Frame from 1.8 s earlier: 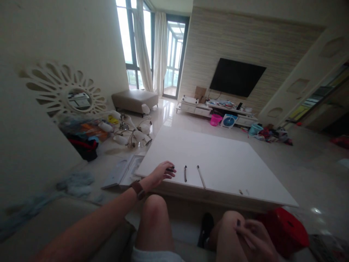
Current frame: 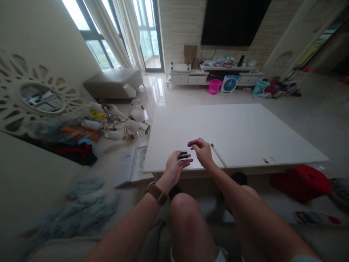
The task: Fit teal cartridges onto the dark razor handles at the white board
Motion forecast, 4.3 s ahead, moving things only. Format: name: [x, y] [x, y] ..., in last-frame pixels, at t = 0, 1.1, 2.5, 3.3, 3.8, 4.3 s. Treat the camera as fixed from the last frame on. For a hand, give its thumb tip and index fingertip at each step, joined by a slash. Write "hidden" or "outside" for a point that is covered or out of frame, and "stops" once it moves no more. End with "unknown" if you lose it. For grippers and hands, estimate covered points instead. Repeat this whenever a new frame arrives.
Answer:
bunch of short black cartridges: [183, 155] [184, 157] [186, 159] [187, 160] [187, 161] [182, 159]
single short black cartridge: [190, 145] [192, 151] hidden hidden hidden hidden
left hand: [181, 153]/[184, 153] [183, 154]/[187, 155] [188, 162]/[187, 155] [188, 162]/[187, 156] [188, 160]/[187, 157] [182, 158]/[181, 154]
right hand: [193, 146]/[189, 145] [193, 153]/[194, 149] [193, 159]/[190, 159] [193, 163]/[190, 163] [193, 165]/[190, 165] [202, 153]/[198, 148]

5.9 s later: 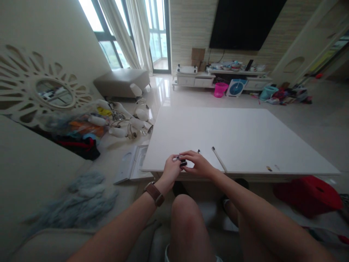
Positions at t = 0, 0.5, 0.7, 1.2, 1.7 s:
bunch of short black cartridges: [183, 161] [183, 162] [181, 160] [173, 158] [161, 148]
left hand: [182, 161]/[182, 156] [181, 162]/[181, 156] [185, 163]/[181, 154] [200, 196]/[204, 160] [198, 187]/[207, 161]
right hand: [183, 168]/[178, 160] [183, 169]/[179, 161] [184, 168]/[180, 161] [177, 159]/[177, 154] [162, 152]/[161, 146]

